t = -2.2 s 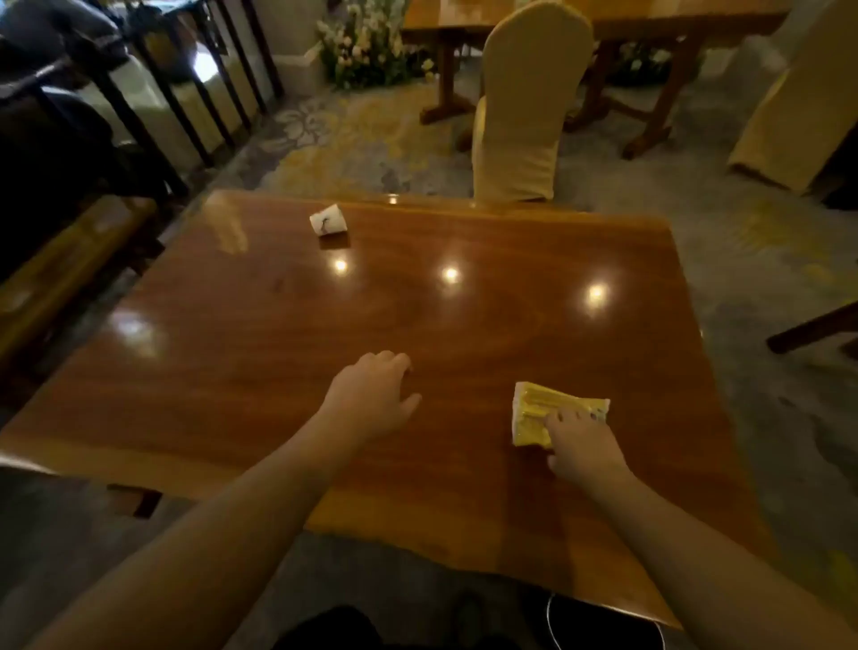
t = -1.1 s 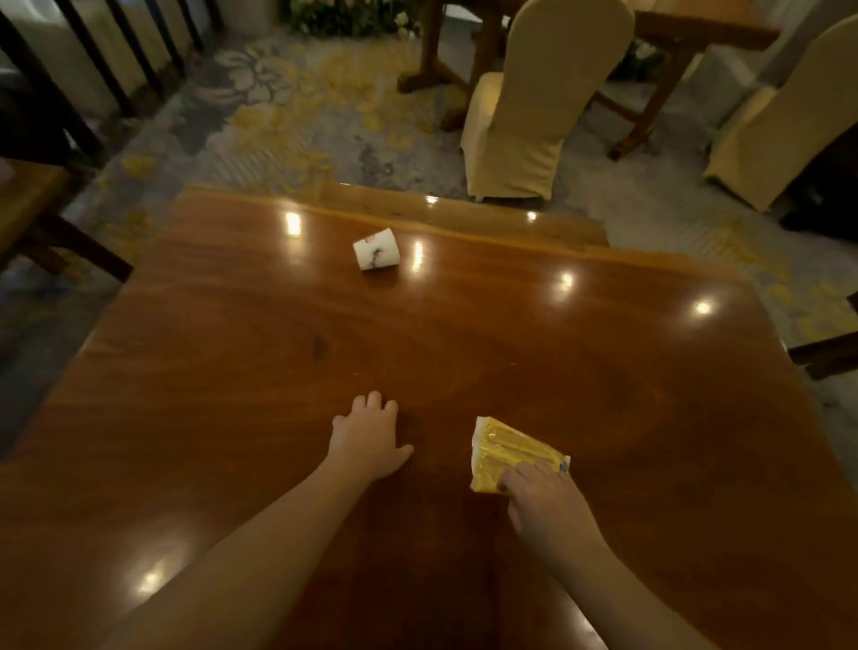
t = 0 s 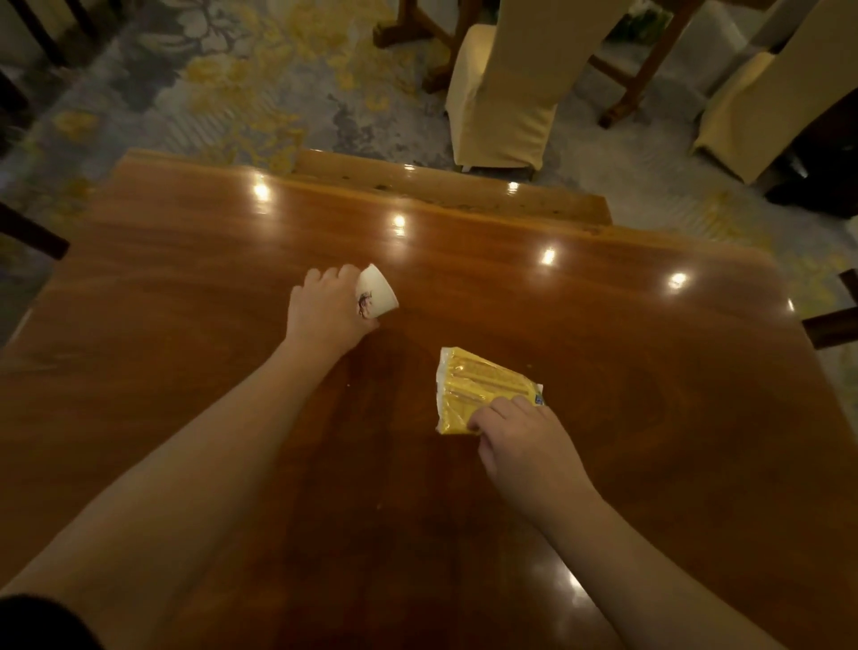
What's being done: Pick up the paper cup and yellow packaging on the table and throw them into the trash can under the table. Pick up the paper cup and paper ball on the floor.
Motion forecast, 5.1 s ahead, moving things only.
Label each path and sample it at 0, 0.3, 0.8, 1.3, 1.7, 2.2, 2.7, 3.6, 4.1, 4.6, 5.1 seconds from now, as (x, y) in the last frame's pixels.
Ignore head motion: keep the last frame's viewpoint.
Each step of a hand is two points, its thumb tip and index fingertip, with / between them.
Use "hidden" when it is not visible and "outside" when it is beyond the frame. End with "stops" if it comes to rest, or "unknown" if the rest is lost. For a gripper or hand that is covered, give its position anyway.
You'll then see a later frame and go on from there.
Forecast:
white paper cup: (374, 293) (369, 397) outside outside outside outside outside outside outside hidden hidden
yellow plastic packaging: (481, 391) (520, 458) outside outside outside outside outside outside outside hidden hidden
left hand: (379, 328)/(352, 280) (387, 435)/(349, 372) outside outside outside outside outside outside outside outside unknown
right hand: (482, 432)/(469, 425) (524, 521)/(508, 507) outside outside unknown

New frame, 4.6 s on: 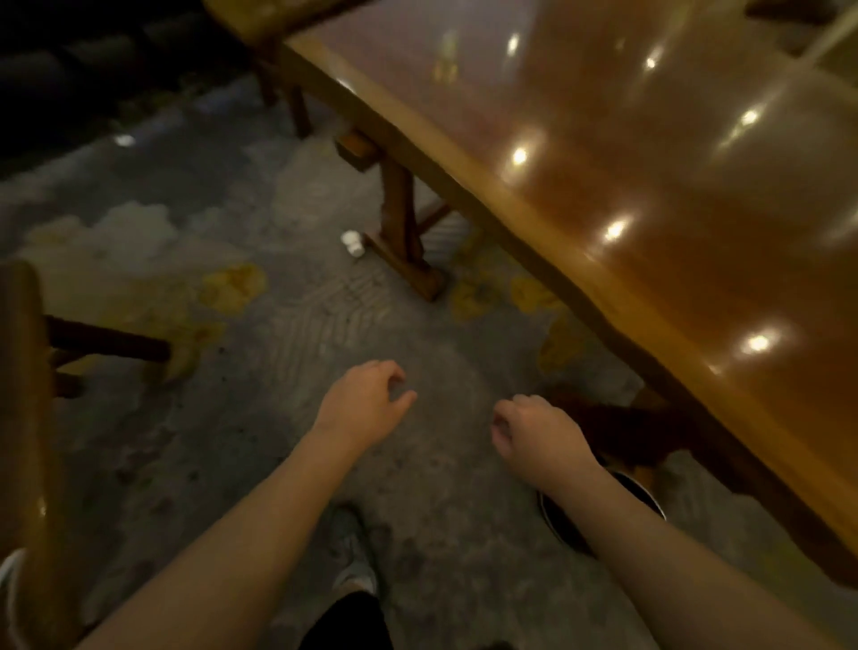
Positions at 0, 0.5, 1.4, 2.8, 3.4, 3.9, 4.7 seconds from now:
white paper cup: (353, 243) (353, 243) (353, 243) (282, 230) (98, 111) (43, 20) (133, 101)
left hand: (414, 392)/(402, 380) (169, 219)/(161, 215) (226, 175)/(221, 182) (257, 244)/(257, 243) (81, 139)/(83, 149) (10, 56)/(10, 67) (115, 131)/(111, 127)
right hand: (492, 426)/(499, 428) (246, 218)/(255, 216) (285, 166)/(293, 171) (281, 238)/(291, 233) (98, 121)/(114, 119) (46, 36)/(56, 26) (134, 114)/(141, 99)

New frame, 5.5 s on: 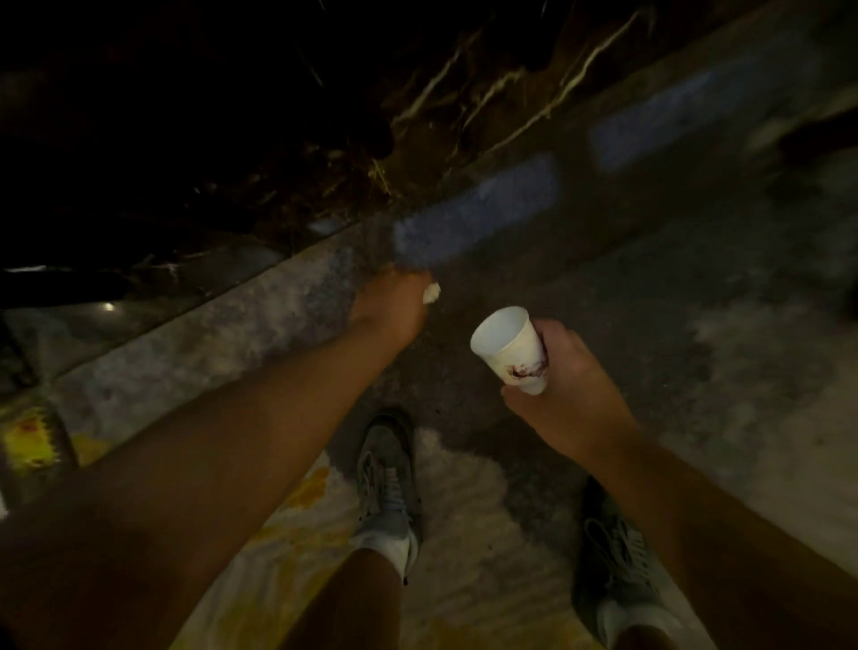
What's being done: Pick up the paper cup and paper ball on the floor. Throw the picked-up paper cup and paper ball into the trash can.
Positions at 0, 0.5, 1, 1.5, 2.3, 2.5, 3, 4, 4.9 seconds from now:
white paper cup: (511, 350) hidden hidden hidden hidden hidden hidden hidden outside
crumpled white paper ball: (430, 292) hidden hidden hidden hidden hidden hidden hidden outside

